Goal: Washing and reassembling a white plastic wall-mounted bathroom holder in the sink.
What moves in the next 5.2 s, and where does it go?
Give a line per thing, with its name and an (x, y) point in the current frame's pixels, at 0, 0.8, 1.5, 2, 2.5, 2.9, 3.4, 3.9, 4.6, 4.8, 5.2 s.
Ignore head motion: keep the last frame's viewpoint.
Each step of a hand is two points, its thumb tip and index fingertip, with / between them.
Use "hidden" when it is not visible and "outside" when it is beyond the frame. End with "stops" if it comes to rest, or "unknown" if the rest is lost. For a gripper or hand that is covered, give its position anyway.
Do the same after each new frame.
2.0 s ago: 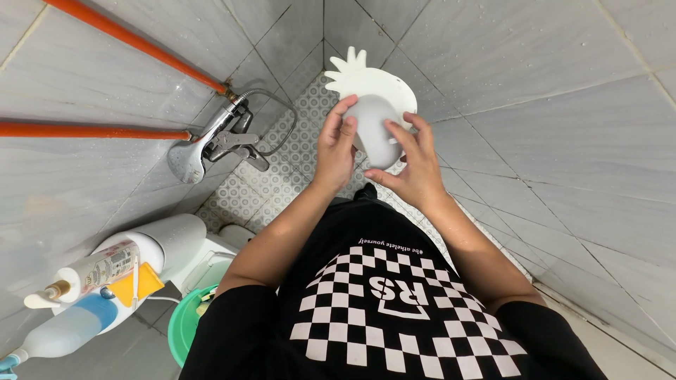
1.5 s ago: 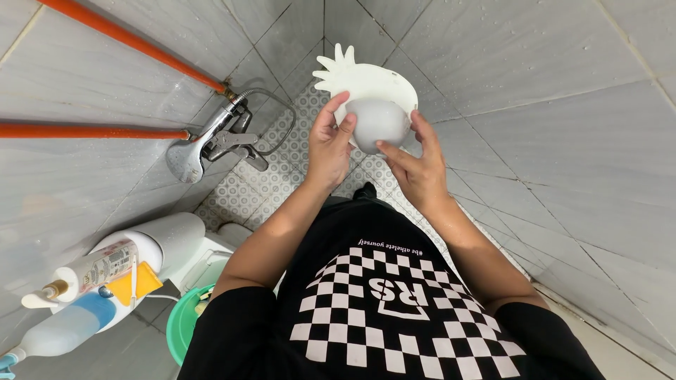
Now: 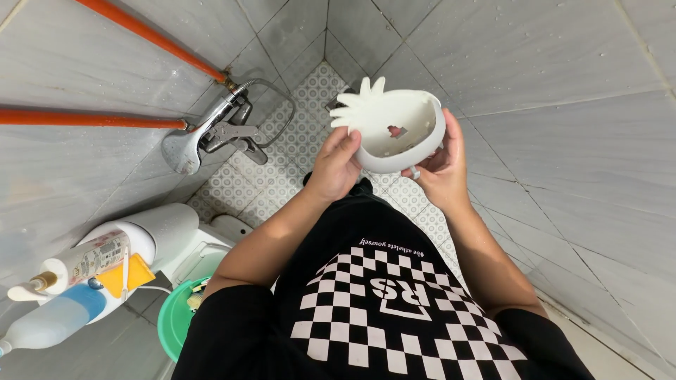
light grey slotted holder cup: (401, 156) (403, 178) (396, 175) (399, 174) (411, 168) (410, 161) (402, 155) (398, 162) (406, 168) (404, 171) (407, 175)
white pineapple-shaped back plate: (391, 118) (383, 160) (386, 153) (395, 151) (408, 138) (412, 128) (376, 189) (370, 197) (407, 142) (406, 144) (411, 152)
left hand: (351, 133)/(367, 120) (377, 192)/(390, 158) (379, 187)/(385, 148) (391, 169)/(388, 155) (383, 168)/(385, 153) (382, 170)/(392, 138) (380, 166)/(390, 126) (377, 176)/(395, 133) (393, 196)/(389, 145) (392, 197)/(391, 148) (389, 198)/(394, 157)
right hand: (404, 165)/(445, 111) (401, 187)/(437, 150) (401, 192)/(416, 159) (408, 193)/(416, 153) (424, 191)/(450, 140) (430, 179)/(437, 155) (421, 189)/(431, 143) (405, 193)/(416, 159) (421, 208)/(458, 147) (420, 201)/(444, 142) (407, 206)/(455, 142)

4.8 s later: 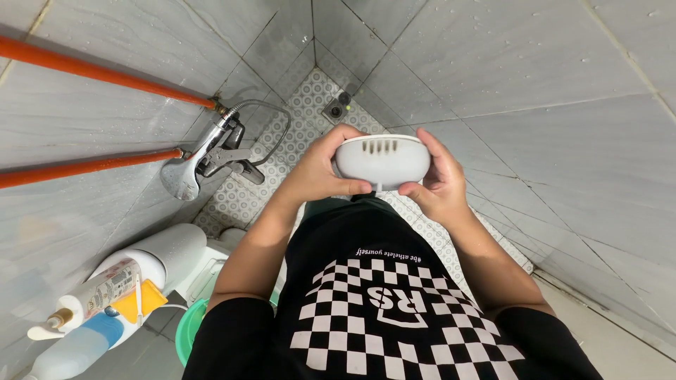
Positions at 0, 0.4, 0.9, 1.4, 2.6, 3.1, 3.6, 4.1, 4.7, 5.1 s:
light grey slotted holder cup: (382, 164) (386, 167) (387, 175) (390, 178) (388, 185) (389, 182) (390, 175) (406, 157) (390, 139) (389, 126)
white pineapple-shaped back plate: (382, 136) (388, 144) (392, 155) (397, 161) (406, 160) (410, 155) (401, 153) (408, 129) (398, 184) (402, 166)
left hand: (371, 191)/(367, 141) (370, 191)/(372, 150) (373, 203)/(394, 152) (375, 205)/(400, 154) (363, 195)/(399, 159) (357, 191)/(394, 156) (368, 206)/(398, 156) (386, 195)/(385, 135) (373, 164)/(371, 118) (362, 136)/(369, 120)
right hand: (401, 193)/(422, 131) (388, 199)/(430, 130) (389, 203)/(426, 157) (390, 203)/(425, 163) (383, 214)/(408, 183) (385, 219)/(405, 189) (386, 208)/(432, 160) (427, 181)/(452, 129) (414, 150)/(432, 97) (428, 123)/(425, 89)

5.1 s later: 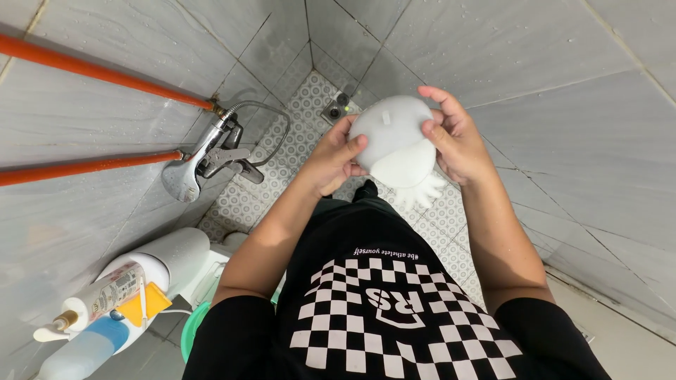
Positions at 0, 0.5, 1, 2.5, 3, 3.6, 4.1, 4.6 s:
light grey slotted holder cup: (389, 127) (365, 113) (391, 153) (454, 167) (443, 164) (443, 165) (445, 161) (447, 160)
white pineapple-shaped back plate: (404, 166) (407, 108) (419, 130) (460, 146) (448, 140) (451, 146) (461, 144) (464, 145)
left hand: (362, 137)/(369, 122) (364, 142)/(359, 115) (376, 176)/(379, 111) (437, 183)/(417, 103) (425, 179)/(413, 112) (428, 180)/(408, 108) (437, 185)/(413, 114) (441, 186)/(418, 117)
right hand: (426, 122)/(422, 89) (411, 151)/(413, 113) (417, 184)/(435, 123) (449, 198)/(503, 143) (441, 194)/(479, 139) (448, 200)/(494, 131) (463, 189)/(491, 126) (463, 188)/(490, 127)

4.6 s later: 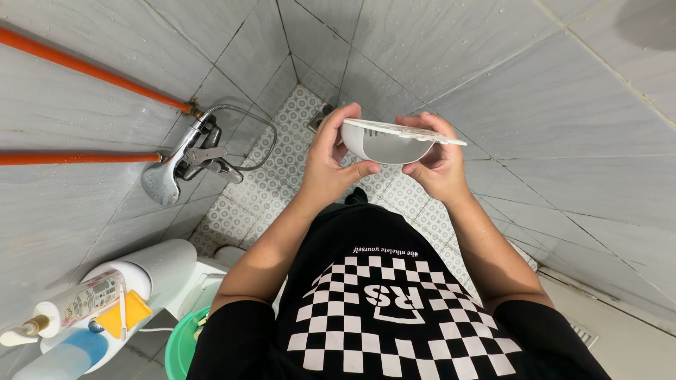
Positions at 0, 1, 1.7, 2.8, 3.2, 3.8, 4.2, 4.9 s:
light grey slotted holder cup: (386, 147) hidden hidden (379, 131) (380, 133) (384, 137) (388, 144) (389, 145)
white pineapple-shaped back plate: (399, 131) (388, 151) (384, 152) (454, 125) (456, 95) (443, 98) (428, 104) (428, 105)
left hand: (380, 170)/(355, 108) (368, 158)/(362, 117) (365, 154)/(349, 103) (350, 138)/(346, 98) (357, 141)/(347, 97) (357, 144)/(354, 100) (360, 145)/(359, 105) (361, 140)/(363, 105)
right hand: (404, 172)/(424, 114) (397, 173)/(418, 143) (406, 173)/(413, 135) (458, 150)/(455, 124) (466, 131)/(449, 114) (459, 132)/(441, 125) (450, 133)/(431, 124) (451, 133)/(432, 124)

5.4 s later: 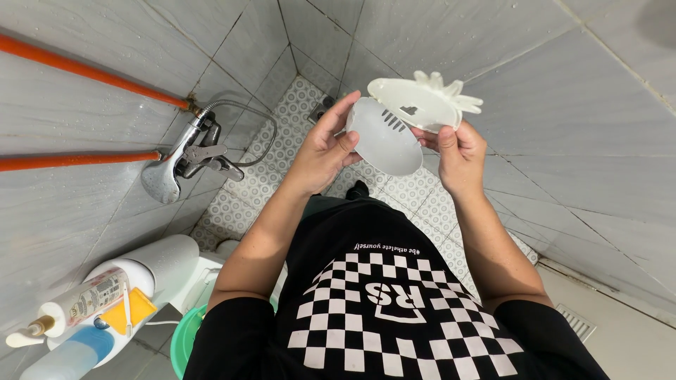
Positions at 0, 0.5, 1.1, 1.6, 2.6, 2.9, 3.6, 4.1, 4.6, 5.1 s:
light grey slotted holder cup: (384, 137) (391, 142) (392, 142) (394, 147) (384, 150) (384, 150) (399, 146) (408, 143) (367, 75) (311, 15)
white pineapple-shaped back plate: (420, 102) (410, 112) (412, 112) (409, 120) (398, 134) (401, 136) (413, 129) (419, 121) (391, 45) outside
left hand: (356, 133)/(356, 95) (360, 134)/(361, 100) (361, 135)/(360, 101) (367, 151)/(363, 98) (372, 155)/(356, 105) (370, 153)/(356, 100) (380, 160)/(364, 111) (381, 155)/(373, 108) (327, 56)/(337, 19) outside
right hand: (448, 127)/(430, 118) (438, 134)/(424, 123) (440, 133)/(428, 123) (435, 138)/(426, 126) (439, 171)/(420, 118) (424, 172)/(421, 116) (422, 176)/(445, 120) (429, 170)/(458, 124) (397, 103)/(426, 56) (344, 53)/(383, 10)

